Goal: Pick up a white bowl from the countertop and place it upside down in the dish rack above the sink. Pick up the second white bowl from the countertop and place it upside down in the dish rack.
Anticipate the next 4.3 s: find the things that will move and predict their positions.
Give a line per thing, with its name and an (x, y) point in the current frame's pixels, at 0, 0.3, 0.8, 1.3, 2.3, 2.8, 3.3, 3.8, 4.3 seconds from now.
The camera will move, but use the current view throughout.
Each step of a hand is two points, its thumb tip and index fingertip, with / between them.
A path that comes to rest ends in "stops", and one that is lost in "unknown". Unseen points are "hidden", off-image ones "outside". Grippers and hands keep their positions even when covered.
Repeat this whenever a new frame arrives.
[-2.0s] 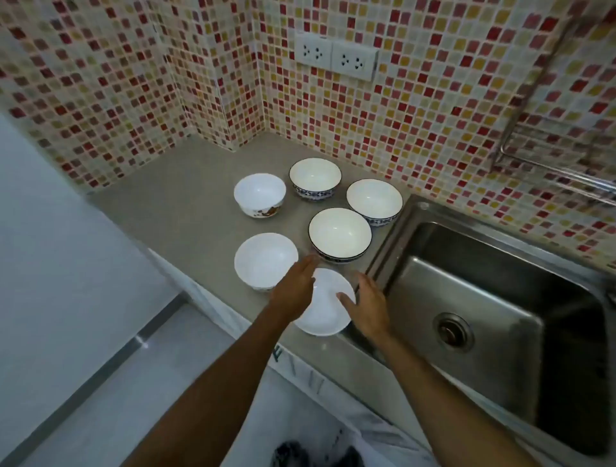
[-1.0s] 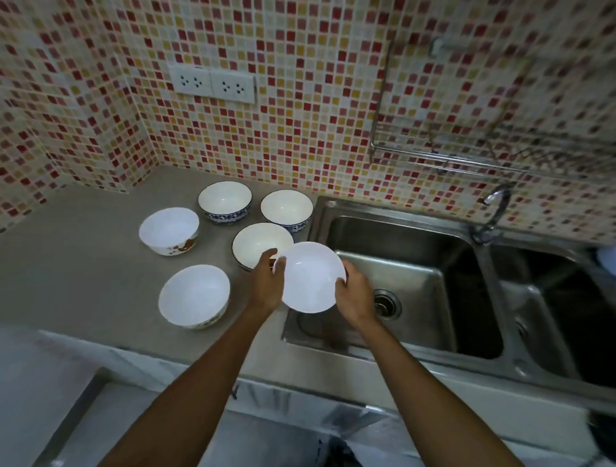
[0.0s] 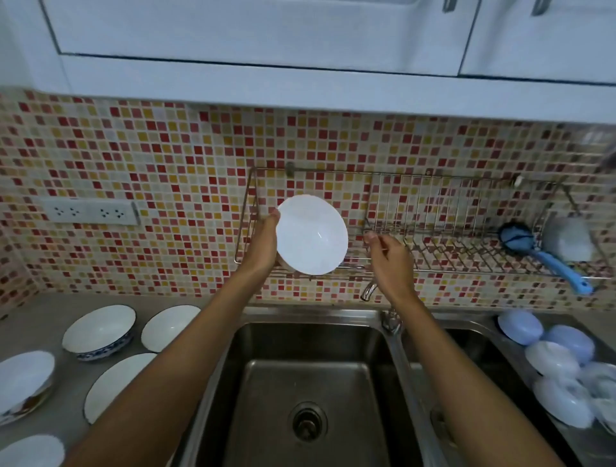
white bowl with green floral print: (311, 235) (325, 223) (337, 241) stops
white bowl with red cartoon print: (31, 454) (31, 454) (31, 454) (31, 454) (31, 454) (31, 454) (31, 454) outside (57, 402)
left hand: (277, 210)/(283, 211) (327, 210)/(309, 197) (344, 261)/(343, 220) (343, 249)/(342, 226) (323, 274)/(316, 247) (237, 302)/(221, 273) outside outside outside/(5, 393)
right hand: (372, 234)/(364, 243) (382, 239)/(379, 235) (379, 245)/(381, 239) (374, 249)/(379, 243) (364, 277)/(380, 254) (275, 313)/(285, 281) outside/(62, 437) outside/(75, 446) (90, 401)/(106, 378)

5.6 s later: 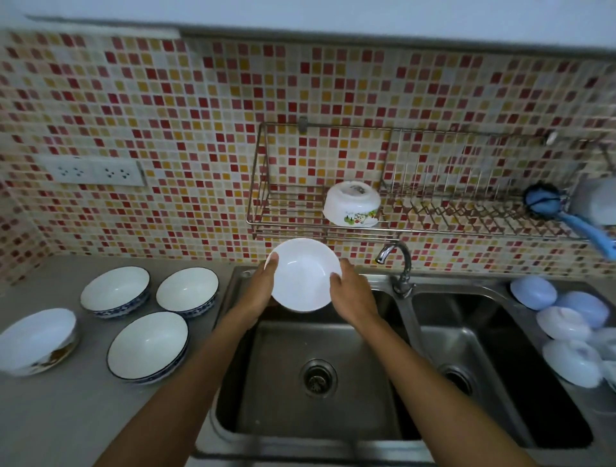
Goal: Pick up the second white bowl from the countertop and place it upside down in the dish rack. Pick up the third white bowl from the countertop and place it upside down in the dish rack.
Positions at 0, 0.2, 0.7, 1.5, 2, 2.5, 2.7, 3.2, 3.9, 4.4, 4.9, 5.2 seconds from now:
white bowl with red cartoon print: (303, 274) (297, 256) (295, 186) (291, 204) (291, 206) (297, 205) (296, 205) (290, 203) stops
white bowl with brown cartoon print: (37, 342) (37, 342) (37, 342) (37, 342) (37, 342) (37, 342) (37, 342) (37, 342) (37, 342) (37, 342) (38, 336) (70, 307)
left hand: (276, 251)/(278, 251) (264, 226)/(274, 229) (289, 161)/(273, 146) (308, 226)/(303, 183) (307, 218)/(302, 187) (298, 216)/(302, 191) (300, 211)/(298, 186) (300, 210)/(297, 195) (102, 277)/(81, 252) outside outside/(3, 342) (31, 309)/(39, 308)
right hand: (332, 271)/(335, 258) (338, 232)/(330, 241) (342, 216)/(352, 201) (341, 219)/(353, 203) (340, 218)/(353, 202) (341, 218)/(353, 203) (340, 217)/(355, 198) (343, 215)/(363, 193) (137, 287)/(152, 266) (51, 329)/(76, 333) (71, 331)/(80, 338) (99, 308)/(106, 315)

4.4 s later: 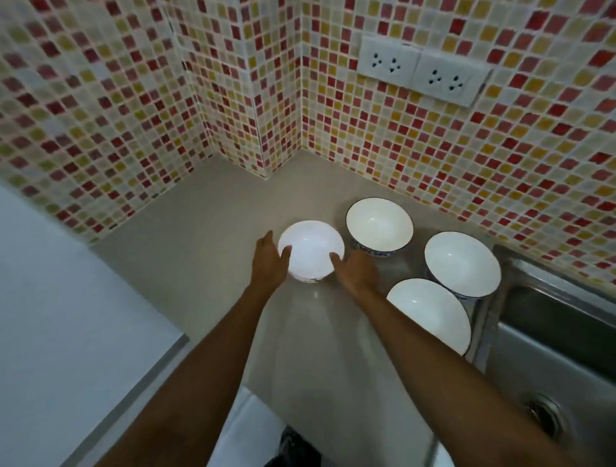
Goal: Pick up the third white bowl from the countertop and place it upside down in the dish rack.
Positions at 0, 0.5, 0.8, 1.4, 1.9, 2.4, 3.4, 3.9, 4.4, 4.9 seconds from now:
white bowl with brown cartoon print: (311, 250) (315, 248) (361, 241) (588, 353) outside outside outside outside outside outside
left hand: (289, 247)/(268, 233) (287, 253)/(288, 240) (336, 233)/(332, 228) (573, 335)/(539, 312) outside outside outside outside outside outside
right hand: (333, 252)/(343, 260) (343, 258)/(341, 264) (391, 258)/(384, 262) outside outside outside outside outside outside outside

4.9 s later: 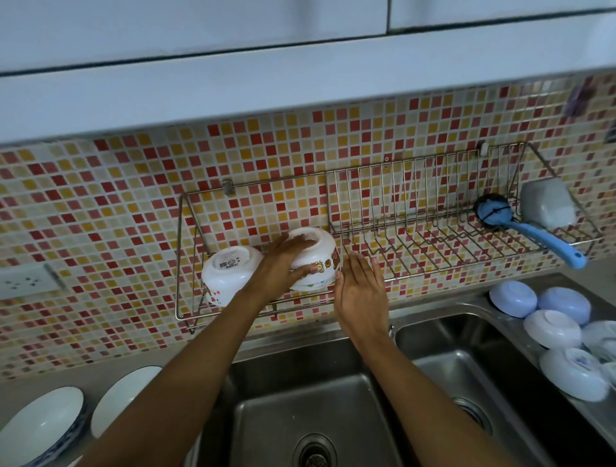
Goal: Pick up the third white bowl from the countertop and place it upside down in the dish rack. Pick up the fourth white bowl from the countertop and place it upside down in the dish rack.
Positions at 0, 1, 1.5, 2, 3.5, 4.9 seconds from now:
white bowl with blue patterned band: outside outside outside outside outside (233, 327)
left hand: (314, 266)/(311, 237) (249, 275)/(237, 251) (219, 342)/(205, 306) outside outside/(105, 455) (177, 302)/(196, 297)
right hand: (340, 273)/(350, 263) (311, 270)/(324, 244) (278, 326)/(298, 290) outside/(155, 417) outside/(191, 462) (303, 268)/(309, 253)

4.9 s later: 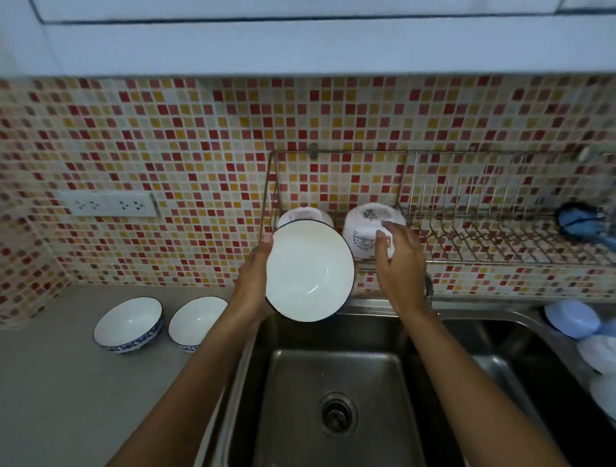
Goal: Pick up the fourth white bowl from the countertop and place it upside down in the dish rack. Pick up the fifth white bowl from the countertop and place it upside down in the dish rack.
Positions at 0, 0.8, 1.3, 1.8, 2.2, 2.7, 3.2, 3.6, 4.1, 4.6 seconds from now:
white bowl with blue patterned band: (309, 271) (321, 170) (311, 214) (309, 227) (311, 228) (303, 230) stops
left hand: (273, 237)/(282, 239) (334, 182)/(317, 152) (330, 235)/(322, 202) (324, 253)/(324, 210) (321, 252)/(323, 216) (309, 236)/(306, 214) (305, 246)/(300, 221) (286, 269)/(280, 238) (178, 326)/(166, 315) (178, 336)/(187, 327)
right hand: (379, 233)/(384, 222) (379, 244)/(398, 226) (380, 245)/(391, 224) (380, 245)/(390, 223) (382, 245)/(394, 227) (338, 285)/(338, 256) (338, 287)/(338, 259) (322, 284)/(334, 261) (207, 336)/(234, 308) (218, 336)/(231, 326)

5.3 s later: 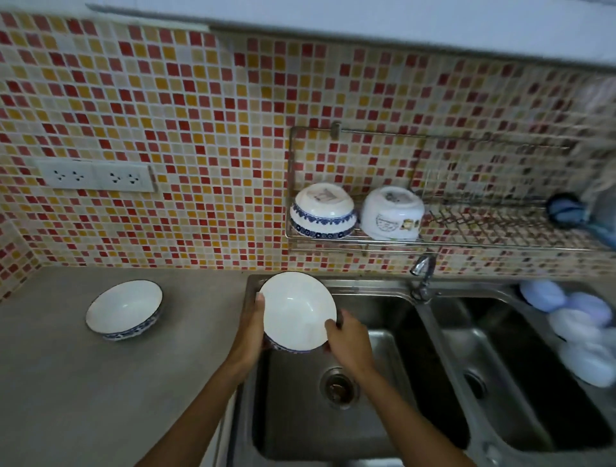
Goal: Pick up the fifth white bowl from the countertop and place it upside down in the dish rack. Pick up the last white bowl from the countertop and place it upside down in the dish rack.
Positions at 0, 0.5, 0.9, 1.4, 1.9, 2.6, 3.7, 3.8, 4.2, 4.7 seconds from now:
white bowl with blue floral pattern: (296, 312) (375, 248) (398, 184) (423, 159) (406, 201) (400, 213) (391, 216) (391, 216) hidden hidden
left hand: (266, 289)/(273, 286) (330, 217)/(338, 221) (387, 158)/(352, 155) (439, 182)/(410, 133) (413, 230)/(407, 177) (398, 240)/(410, 197) (237, 302)/(214, 274) (197, 317)/(169, 294) (94, 319)/(65, 320) (102, 325)/(99, 325)
right hand: (326, 322)/(327, 312) (428, 239)/(427, 230) (437, 230)/(443, 216) (430, 231)/(441, 216) (431, 231)/(446, 213) (430, 233)/(444, 215) (264, 337)/(276, 304) (232, 349)/(243, 311) (148, 318)/(181, 294) (137, 321)/(153, 318)

